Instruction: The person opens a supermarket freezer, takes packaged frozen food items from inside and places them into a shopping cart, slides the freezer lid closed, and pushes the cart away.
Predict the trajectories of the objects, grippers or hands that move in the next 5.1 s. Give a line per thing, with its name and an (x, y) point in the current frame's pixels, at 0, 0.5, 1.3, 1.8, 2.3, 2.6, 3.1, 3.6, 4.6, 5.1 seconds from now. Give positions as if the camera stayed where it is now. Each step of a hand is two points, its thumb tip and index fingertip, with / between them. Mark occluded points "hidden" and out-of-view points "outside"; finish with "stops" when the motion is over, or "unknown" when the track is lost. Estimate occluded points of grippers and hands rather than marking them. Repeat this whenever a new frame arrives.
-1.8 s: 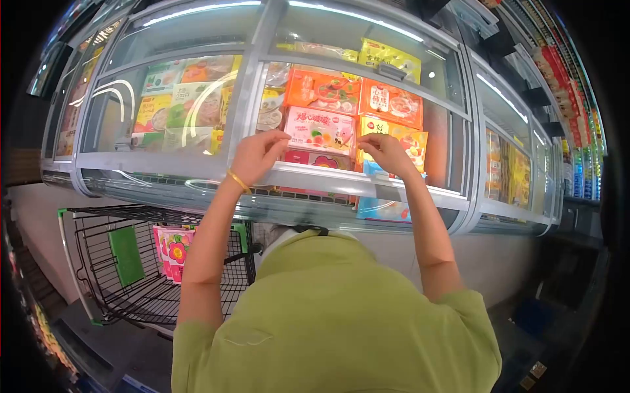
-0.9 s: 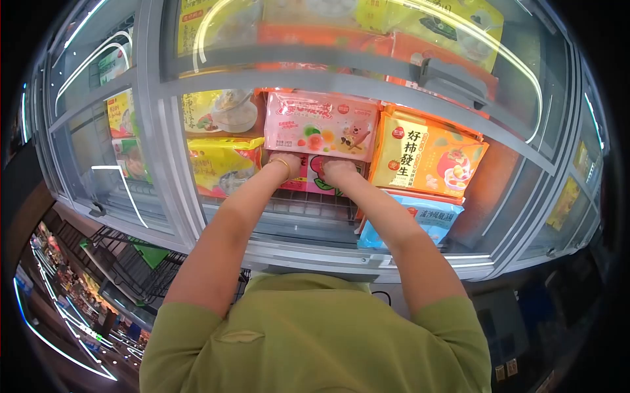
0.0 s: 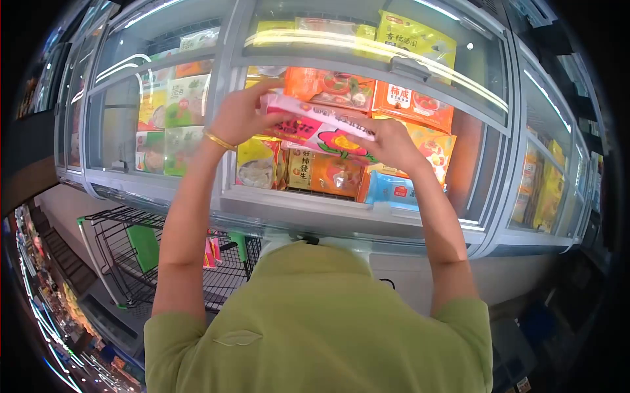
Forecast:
pink flower-print dumpling packet: (320, 131) (251, 187) (219, 211) (218, 211) (218, 206) (220, 209) (220, 214) (222, 229) (233, 324) (274, 242)
left hand: (286, 122)/(283, 98) (203, 219)/(202, 205) (180, 207)/(189, 211) (180, 207)/(189, 209) (183, 202)/(188, 202) (183, 199)/(191, 205) (178, 207)/(189, 206) (193, 232)/(204, 224) (186, 298)/(183, 297) (197, 238)/(190, 217)
right hand: (353, 141)/(354, 128) (368, 157)/(374, 129) (261, 224)/(272, 188) (261, 223)/(273, 191) (262, 228)/(272, 196) (260, 228)/(270, 202) (262, 224)/(271, 207) (265, 224)/(270, 207) (312, 323)/(316, 319) (355, 259)/(360, 241)

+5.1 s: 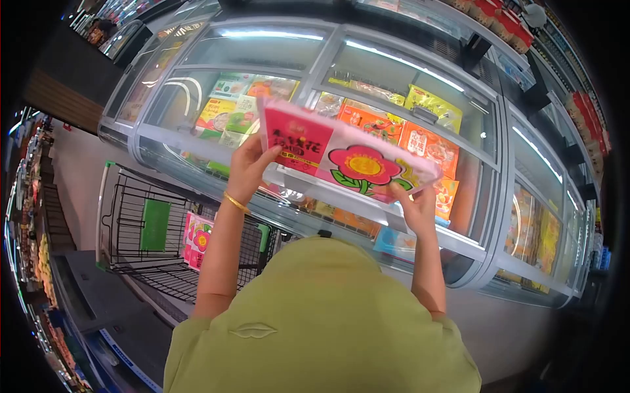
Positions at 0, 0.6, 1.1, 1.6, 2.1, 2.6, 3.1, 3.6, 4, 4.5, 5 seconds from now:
pink flower-print dumpling packet: (345, 155) (362, 184) (349, 193) (347, 200) (337, 207) stops
pink flower-print dumpling packet: (201, 243) (201, 243) (201, 243) (201, 243) (201, 243) (201, 243) (201, 243) (201, 243) (201, 243) (208, 248) (187, 252)
left hand: (281, 150)/(281, 137) (327, 181)/(319, 177) (325, 186)/(320, 189) (319, 209)/(318, 213) (347, 185)/(348, 185) (298, 195)/(301, 196) (237, 240)/(237, 236) (229, 254)/(227, 254) (222, 263)/(221, 270) (205, 266)/(213, 271) (179, 254)/(186, 240)
right hand: (394, 185)/(397, 175) (391, 185)/(393, 194) (365, 203)/(374, 212) (353, 212)/(344, 198) (352, 201)/(351, 201) (305, 188)/(307, 180) (298, 193)/(306, 179) (220, 236)/(216, 230) (220, 239)/(219, 229) (211, 238)/(217, 230) (206, 260)/(193, 259)

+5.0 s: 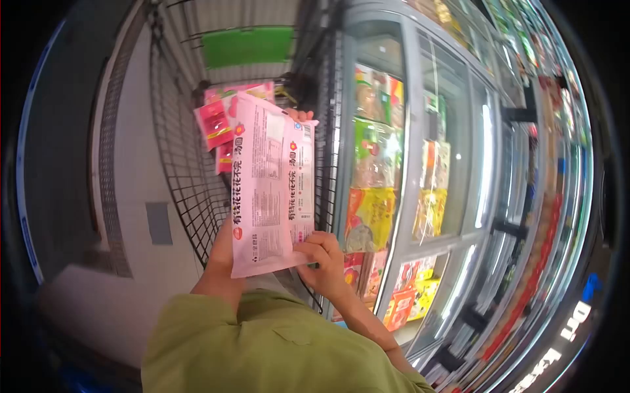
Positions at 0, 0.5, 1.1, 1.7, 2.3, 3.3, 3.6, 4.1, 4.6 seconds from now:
pink flower-print dumpling packet: (273, 187) (440, 333) (389, 307) (366, 287) (356, 280) (342, 283) (342, 283) hidden hidden
pink flower-print dumpling packet: (224, 157) (224, 157) (224, 157) (224, 157) (224, 157) (224, 157) (224, 157) (224, 157) (255, 152)
left hand: (248, 149)/(270, 146) (457, 292)/(454, 286) (393, 283)/(393, 274) (367, 275)/(369, 266) (356, 278)/(356, 269) (383, 295)/(380, 287) (414, 325)/(406, 319) (271, 178)/(268, 177) (223, 156)/(214, 158)
right hand: (302, 259)/(300, 248) (427, 364)/(431, 358) (392, 334)/(381, 337) (365, 310)/(362, 311) (353, 302)/(355, 293) (374, 300)/(371, 296) (401, 315)/(400, 307) (322, 206)/(323, 189) (277, 156)/(290, 154)

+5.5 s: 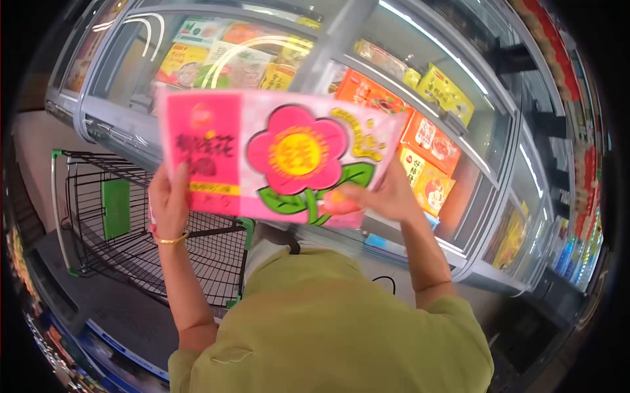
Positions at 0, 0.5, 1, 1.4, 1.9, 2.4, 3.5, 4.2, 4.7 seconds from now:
pink flower-print dumpling packet: (281, 157) (362, 177) (340, 182) (341, 183) (334, 192) stops
pink flower-print dumpling packet: (164, 221) (164, 221) (164, 221) (164, 221) (164, 221) (164, 221) (168, 217) (133, 238) (291, 191)
left hand: (178, 166)/(186, 155) (321, 168)/(313, 166) (321, 174)/(317, 158) (323, 179)/(320, 164) (349, 163)/(346, 151) (214, 206)/(220, 218) (174, 237)/(177, 243) (125, 259)/(119, 260) (202, 213)/(187, 199)
right hand: (340, 184)/(345, 147) (396, 183)/(394, 183) (358, 175)/(359, 166) (356, 187)/(356, 178) (360, 186)/(359, 180) (291, 178)/(291, 173) (168, 202)/(165, 186) (119, 214)/(107, 205) (360, 182)/(368, 158)

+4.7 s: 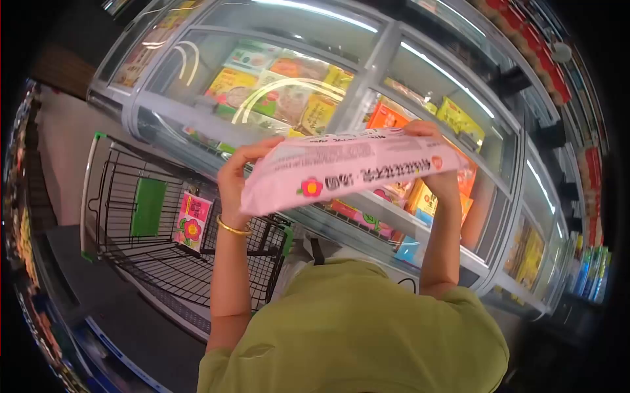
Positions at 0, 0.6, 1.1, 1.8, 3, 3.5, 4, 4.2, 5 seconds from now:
pink flower-print dumpling packet: (349, 169) (394, 200) (369, 206) stops
pink flower-print dumpling packet: (192, 220) (192, 220) (192, 220) (192, 220) (191, 223) (190, 227) (190, 240) (202, 223) (430, 171)
left hand: (282, 169)/(272, 154) (370, 196)/(356, 190) (362, 203)/(354, 196) (352, 185)/(343, 187) (190, 242)/(185, 252) (193, 239)/(192, 243) (188, 253)/(180, 234) (185, 251)/(182, 229) (386, 165)/(382, 155)
right hand: (403, 157)/(408, 137) (431, 206)/(434, 210) (385, 214)/(388, 208) (389, 183)/(390, 176) (195, 209)/(201, 197) (191, 233)/(192, 225) (179, 233)/(172, 219) (239, 239)/(231, 203) (460, 206)/(448, 203)

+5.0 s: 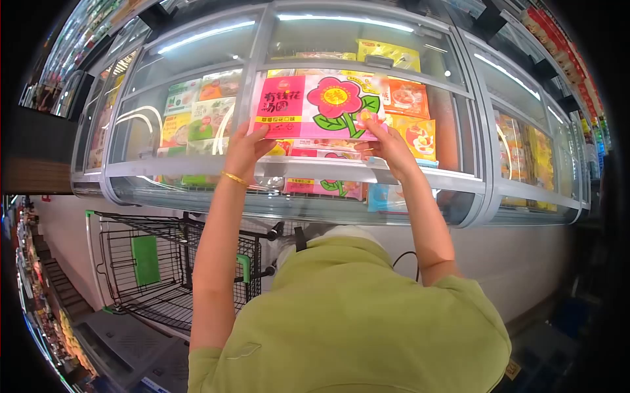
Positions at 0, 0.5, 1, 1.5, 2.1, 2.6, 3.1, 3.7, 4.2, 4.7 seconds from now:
pink flower-print dumpling packet: (318, 106) (325, 125) (326, 162) (325, 177) (327, 168) (321, 175) stops
left hand: (265, 125)/(265, 119) (293, 133)/(287, 127) (299, 146)/(301, 130) (301, 159)/(303, 150) (315, 168)/(314, 167) (314, 104)/(313, 97) unknown
right hand: (370, 121)/(362, 127) (365, 137)/(369, 142) (349, 142)/(349, 135) (351, 156)/(353, 155) (336, 184)/(331, 187) (334, 179)/(330, 185) (335, 164)/(328, 169) (305, 158)/(311, 162) (298, 158)/(308, 163) (299, 157)/(309, 161)

